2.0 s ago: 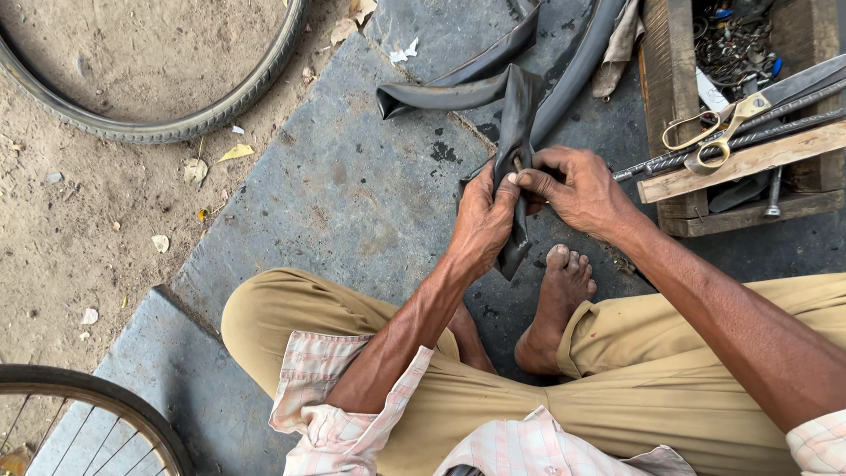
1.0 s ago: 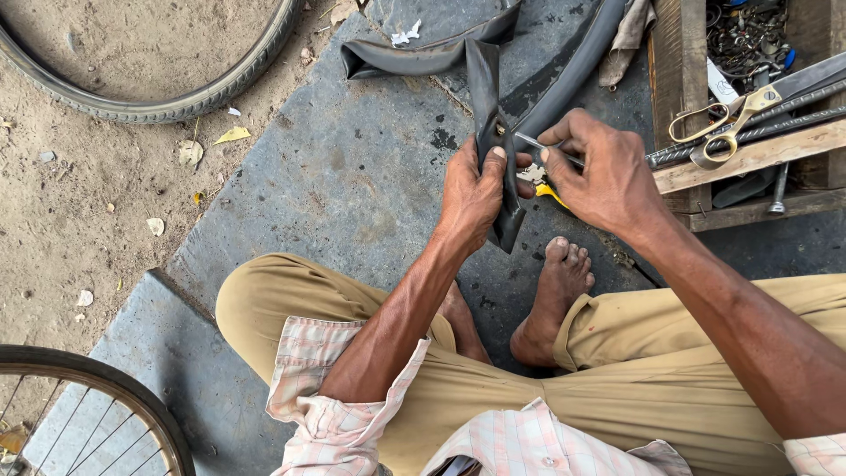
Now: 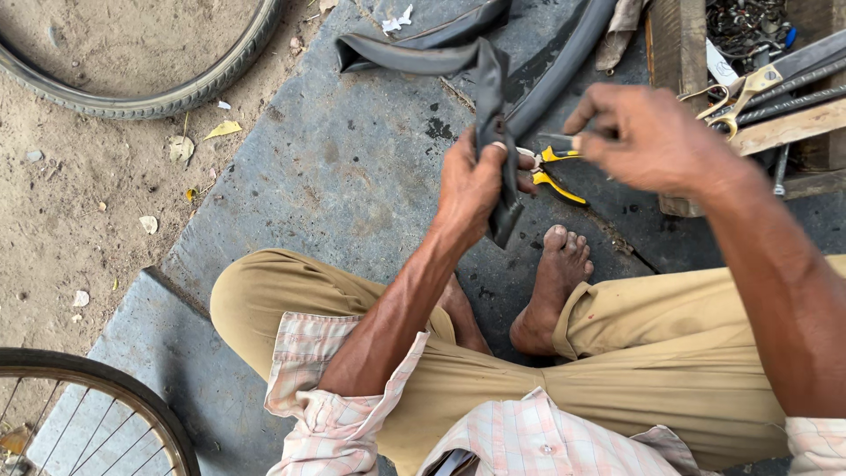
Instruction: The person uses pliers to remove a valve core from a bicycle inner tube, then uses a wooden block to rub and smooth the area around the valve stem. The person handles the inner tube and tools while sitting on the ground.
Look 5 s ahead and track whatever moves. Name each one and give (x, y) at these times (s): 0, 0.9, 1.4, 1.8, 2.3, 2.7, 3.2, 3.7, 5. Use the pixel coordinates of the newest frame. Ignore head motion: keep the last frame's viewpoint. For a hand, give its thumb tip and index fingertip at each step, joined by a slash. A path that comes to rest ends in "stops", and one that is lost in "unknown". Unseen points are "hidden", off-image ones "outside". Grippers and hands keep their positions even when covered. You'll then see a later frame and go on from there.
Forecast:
black rubber inner tube: (493, 126) (443, 128) (475, 188) (506, 170) (505, 150) (519, 154) (517, 181) (514, 184) (544, 176)
left hand: (502, 146)/(506, 127) (479, 134)/(465, 132) (507, 205)/(493, 190) (530, 253)/(497, 218) (517, 230)/(487, 197) (525, 229)/(519, 193) (522, 215)/(510, 186) (514, 216)/(517, 198) (528, 218)/(542, 189)
right hand: (583, 150)/(577, 135) (582, 106)/(586, 66) (513, 123)/(479, 183) (512, 85)/(497, 95) (544, 62)/(516, 63) (560, 64)/(531, 64) (543, 167)/(544, 154) (536, 211)/(544, 188) (566, 193)/(572, 186)

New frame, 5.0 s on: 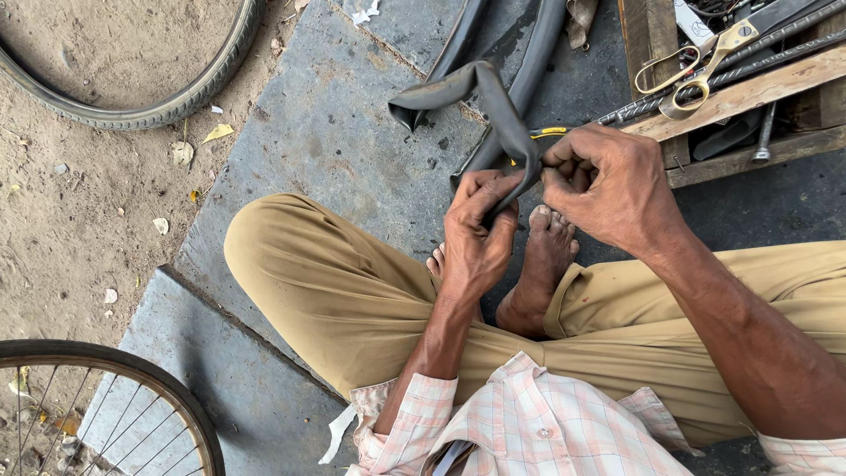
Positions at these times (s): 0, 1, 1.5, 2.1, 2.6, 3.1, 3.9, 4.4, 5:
black rubber inner tube: (524, 161) (517, 166) (518, 170) (513, 168) (511, 159) (507, 177) (513, 153) (519, 151) (506, 140)
wooden sanding block: (740, 97) (740, 97) (740, 97) (740, 97) (740, 97) (757, 118) (636, 215) (644, 17) (739, 61)
left hand: (511, 206)/(522, 176) (508, 213)/(518, 185) (507, 219)/(520, 190) (505, 218)/(515, 183) (520, 220)/(499, 169) (505, 242)/(494, 198) (499, 199)/(517, 171) (518, 211)/(525, 206) (502, 187)/(514, 179)
right hand: (547, 178)/(553, 170) (540, 181)/(547, 164) (551, 170)/(549, 169) (538, 174)/(543, 174) (794, 43)/outside (775, 82)/outside (581, 120)/(590, 59) outside (677, 5)/outside

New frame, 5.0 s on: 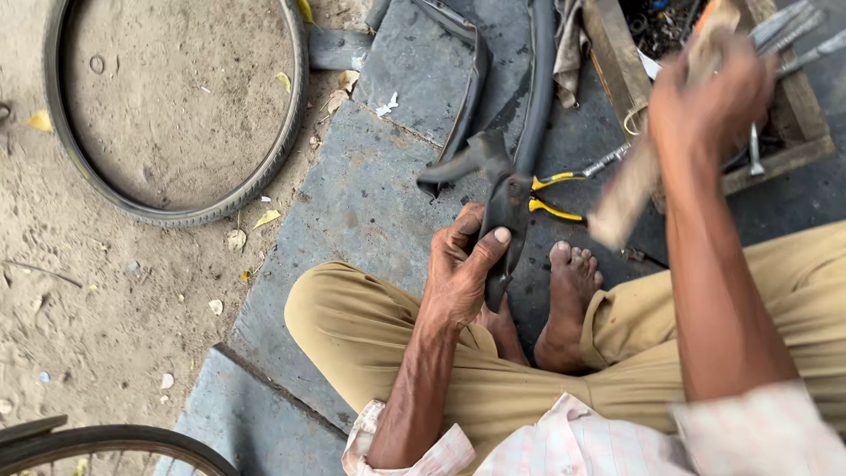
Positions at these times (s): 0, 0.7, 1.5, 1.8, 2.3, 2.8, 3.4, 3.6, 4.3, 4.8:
black rubber inner tube: (508, 196) (500, 217) (494, 223) (517, 212) (504, 209) (498, 208) (504, 212) (500, 219) (503, 210) (474, 212)
wooden sanding block: (665, 126) (543, 261) (552, 327) (588, 263) (658, 138) (644, 140) (611, 232) (532, 192) (640, 143) (638, 131)
left hand: (509, 236)/(519, 228) (504, 247)/(513, 235) (505, 247)/(515, 227) (512, 253)/(521, 239) (494, 240)/(506, 232) (490, 242)/(499, 234) (489, 249)/(498, 230) (500, 258)/(506, 253) (489, 244)/(499, 225) (483, 244)/(475, 198)
right hand: (638, 77)/(676, 40) (534, 209)/(549, 166) (538, 279)/(549, 230) unknown

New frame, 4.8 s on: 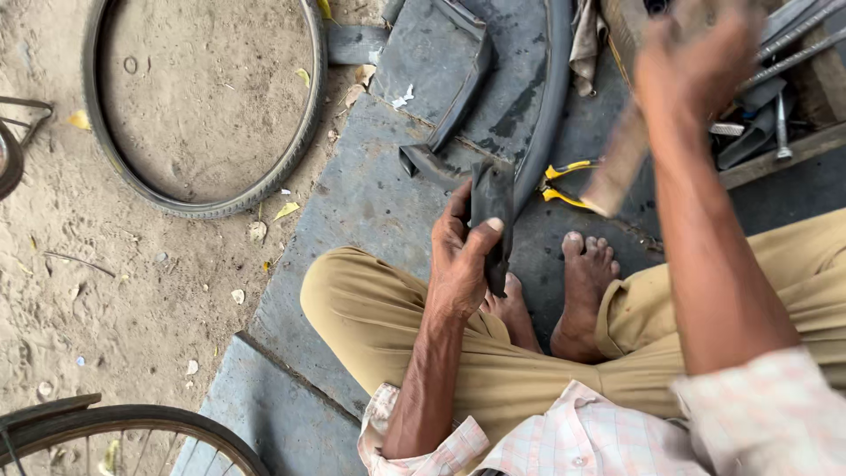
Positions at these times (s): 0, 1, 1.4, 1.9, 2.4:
black rubber inner tube: (492, 188) (533, 188) (516, 175) (522, 171) (527, 171)
wooden sanding block: (661, 90) (578, 162) (678, 153) (595, 249) (588, 251)
left hand: (501, 219)/(493, 175) (532, 243)/(533, 193) (524, 220)/(510, 173) (528, 217)/(530, 199) (531, 216)/(536, 200)
right hand: (657, 4)/outside (568, 129)/(529, 144) (673, 96)/(628, 69) (578, 200)/(604, 151) (580, 205)/(608, 172)

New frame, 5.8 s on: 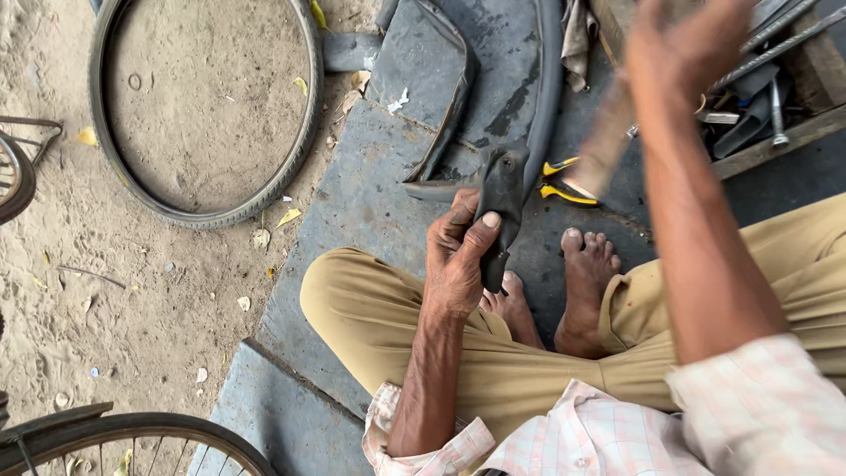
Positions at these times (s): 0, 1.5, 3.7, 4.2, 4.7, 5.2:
black rubber inner tube: (504, 175) (502, 187) (499, 184) (505, 190) (499, 197) (496, 186)
wooden sanding block: hidden hidden (644, 166) (681, 110) (646, 81) (614, 55)
left hand: (501, 222)/(512, 198) (510, 238)/(489, 172) (489, 243)/(480, 177) (494, 251)/(486, 174) (493, 255)/(494, 184) (495, 240)/(491, 174)

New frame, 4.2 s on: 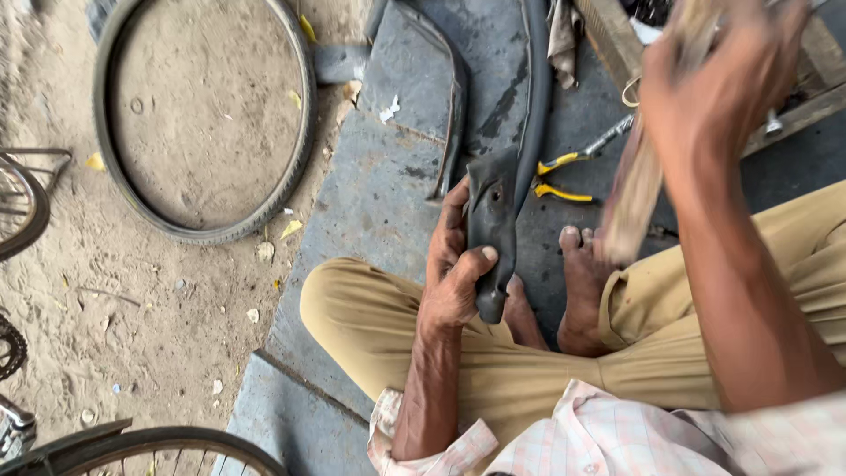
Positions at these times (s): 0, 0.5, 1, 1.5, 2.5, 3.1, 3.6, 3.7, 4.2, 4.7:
black rubber inner tube: (493, 193) (487, 200) (484, 190) (474, 171) (474, 184) (481, 184) (481, 187) (481, 178) (485, 192) (479, 186)
wooden sanding block: (665, 106) (629, 77) (597, 51) (729, 123) (680, 88) (670, 102) (630, 147) (622, 157) (653, 112) hidden
left hand: (485, 255)/(474, 177) (484, 259)/(483, 187) (485, 244)/(478, 177) (495, 224)/(468, 164) (488, 241)/(464, 168) (486, 244)/(464, 166) (488, 243)/(468, 169) stops

